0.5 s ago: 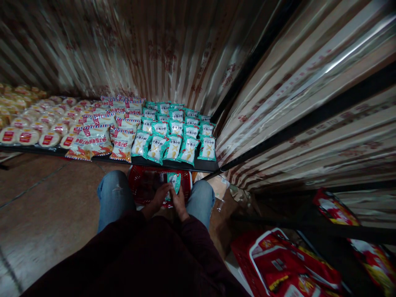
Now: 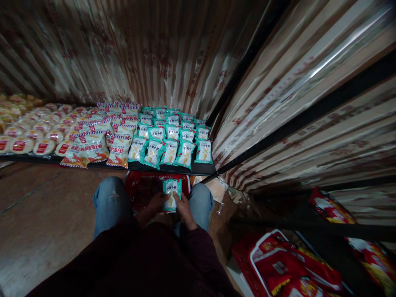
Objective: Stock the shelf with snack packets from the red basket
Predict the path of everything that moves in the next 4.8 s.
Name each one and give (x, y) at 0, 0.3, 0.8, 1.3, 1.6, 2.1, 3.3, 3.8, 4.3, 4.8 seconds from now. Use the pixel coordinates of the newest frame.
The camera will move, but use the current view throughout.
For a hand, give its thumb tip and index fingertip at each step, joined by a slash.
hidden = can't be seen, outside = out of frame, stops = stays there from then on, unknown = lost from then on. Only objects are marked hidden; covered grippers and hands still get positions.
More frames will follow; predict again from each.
teal and white snack packet: (171, 196) (180, 197) (196, 178) (209, 161) (208, 163) (205, 166) (198, 160) (198, 158) (188, 176) (175, 188)
left hand: (172, 195)/(170, 196) (180, 202)/(182, 198) (196, 185)/(192, 175) (205, 167)/(199, 155) unknown
right hand: (175, 192)/(173, 191) (185, 195)/(181, 194) (203, 180)/(205, 174) (210, 164)/(220, 158) (211, 167)/(220, 160) (208, 170)/(215, 163) (201, 160)/(205, 156) (200, 157)/(203, 154) (188, 177)/(187, 172) (198, 157)/(196, 154)

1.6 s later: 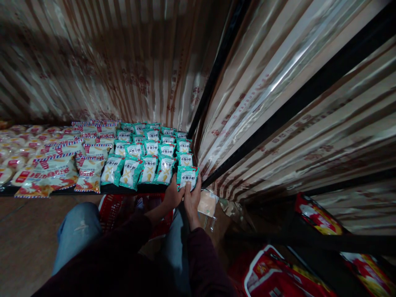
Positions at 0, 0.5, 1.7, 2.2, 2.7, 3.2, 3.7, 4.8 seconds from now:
teal and white snack packet: (187, 179) (185, 182) (177, 176) (177, 174) (167, 195) (153, 211) (153, 211) hidden
right hand: (190, 183)/(200, 174) (188, 186)/(196, 178) (180, 176)/(185, 171) (179, 173)/(183, 168) (167, 196)/(167, 191) (176, 173)/(175, 170) (174, 146)/(175, 142) unknown

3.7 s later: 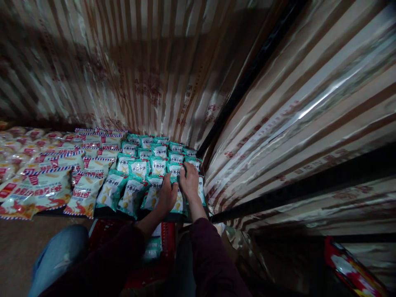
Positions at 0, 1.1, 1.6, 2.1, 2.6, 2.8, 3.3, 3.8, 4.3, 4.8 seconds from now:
teal and white snack packet: (153, 247) hidden (143, 249) (144, 247) (151, 256) (154, 259) (162, 263) (173, 252) (173, 222) (171, 219)
left hand: (175, 183)/(171, 173) (149, 251)/(157, 243) (142, 239)/(142, 238) (140, 224)/(142, 225) (142, 239)/(143, 233) (142, 236)/(141, 234) (159, 231)/(157, 233) (161, 224)/(163, 223) (154, 212)/(154, 201) (152, 212)/(153, 199)

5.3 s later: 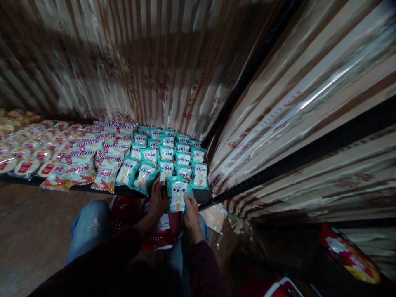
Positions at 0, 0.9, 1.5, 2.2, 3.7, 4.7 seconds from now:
teal and white snack packet: (179, 195) (177, 193) (166, 197) (159, 192) (162, 193) (203, 190)
left hand: (161, 191)/(163, 182) (160, 191)/(164, 187) (147, 188)/(147, 177) (146, 184)/(145, 173) (150, 199)/(152, 189) (190, 201)/(192, 195)
right hand: (185, 193)/(182, 188) (183, 192)/(181, 190) (173, 195)/(172, 192) (166, 191)/(166, 190) (170, 193)/(169, 192) (199, 196)/(211, 187)

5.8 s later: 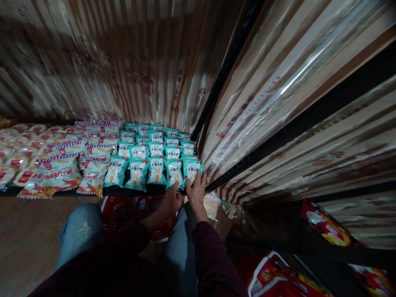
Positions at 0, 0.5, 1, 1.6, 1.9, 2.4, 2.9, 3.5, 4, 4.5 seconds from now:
left hand: (178, 195)/(181, 184) (177, 186)/(177, 174) (173, 183)/(176, 172) (173, 184)/(181, 175) (174, 188)/(182, 178) (174, 189)/(182, 180) (174, 190)/(182, 179) (173, 188)/(175, 176) (156, 191)/(161, 178) (151, 187)/(153, 177)
right hand: (190, 179)/(198, 169) (190, 180)/(198, 170) (188, 179)/(197, 170) (191, 178)/(198, 170) (188, 178)/(197, 169) (191, 175)/(198, 168) (188, 178)/(197, 169) (177, 183)/(176, 173) (169, 185)/(168, 173) (157, 180)/(159, 172)

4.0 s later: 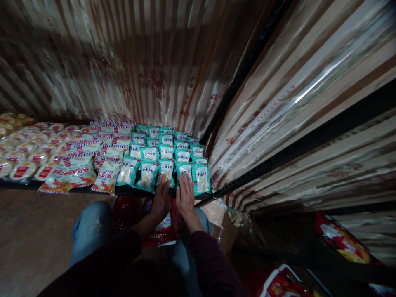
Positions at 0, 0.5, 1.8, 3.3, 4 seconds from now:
left hand: (165, 193)/(172, 181) (160, 190)/(163, 179) (150, 188)/(149, 178) (153, 184)/(150, 173) (156, 182)/(154, 170)
right hand: (179, 188)/(178, 176) (167, 183)/(168, 174) (150, 183)/(151, 173) (147, 152)/(148, 147) (172, 162)/(175, 153)

